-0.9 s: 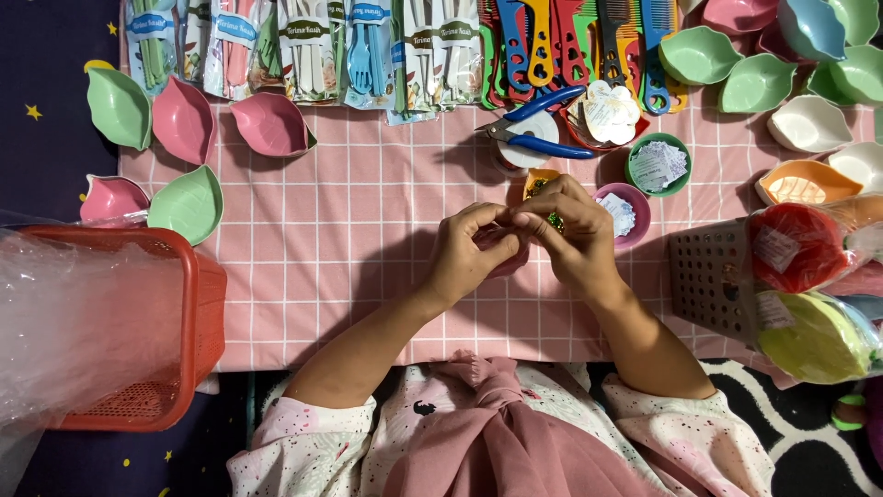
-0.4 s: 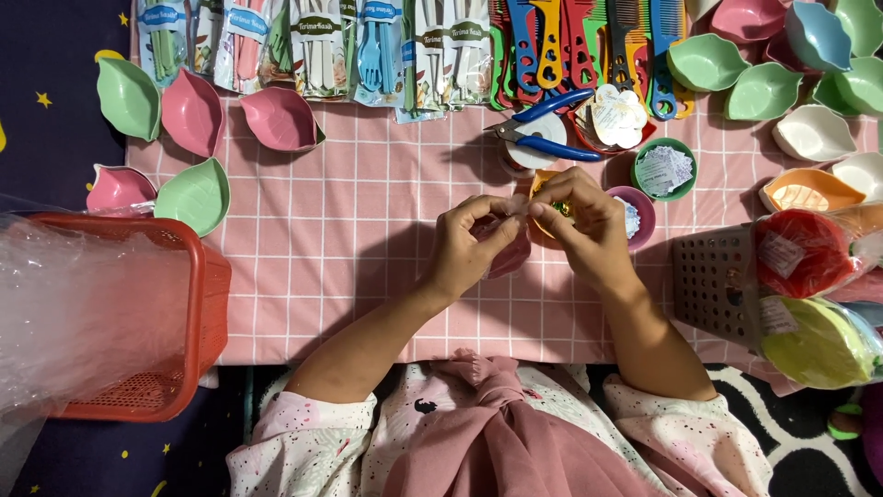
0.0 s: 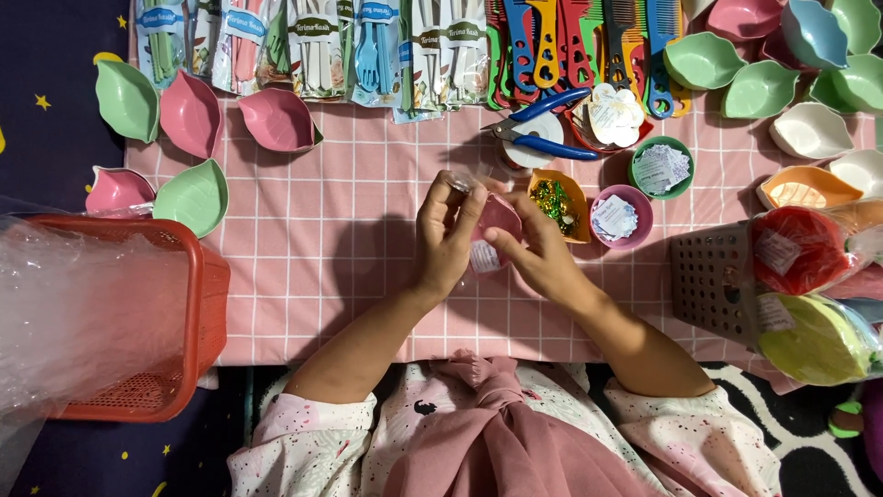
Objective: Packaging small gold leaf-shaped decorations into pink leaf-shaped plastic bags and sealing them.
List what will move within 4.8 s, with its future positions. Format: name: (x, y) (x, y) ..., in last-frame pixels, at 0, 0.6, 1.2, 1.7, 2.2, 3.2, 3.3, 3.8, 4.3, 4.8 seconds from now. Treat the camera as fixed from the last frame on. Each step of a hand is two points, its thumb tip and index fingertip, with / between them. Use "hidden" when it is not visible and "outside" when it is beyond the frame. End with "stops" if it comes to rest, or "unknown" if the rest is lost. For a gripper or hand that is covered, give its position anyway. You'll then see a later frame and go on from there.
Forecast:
pink leaf-shaped dish in clear plastic bag: (494, 232) (493, 237) (492, 238) (467, 214) (489, 221) (577, 262) (590, 260) (607, 265) (611, 265) (617, 264)
left hand: (489, 187)/(493, 192) (486, 194)/(488, 195) (486, 195)/(488, 197) (426, 180)/(437, 171) (450, 187)/(462, 174) (561, 320)/(581, 229) (557, 316)/(578, 228) (561, 317)/(582, 243) (563, 311)/(590, 252) (559, 287)/(585, 245)
right hand: (477, 234)/(478, 208) (469, 226)/(477, 231) (467, 226)/(472, 227) (473, 253)/(508, 188) (490, 264)/(513, 188) (563, 281)/(601, 211) (585, 272)/(625, 213) (601, 278)/(654, 218) (585, 296)/(663, 215) (582, 299)/(667, 244)

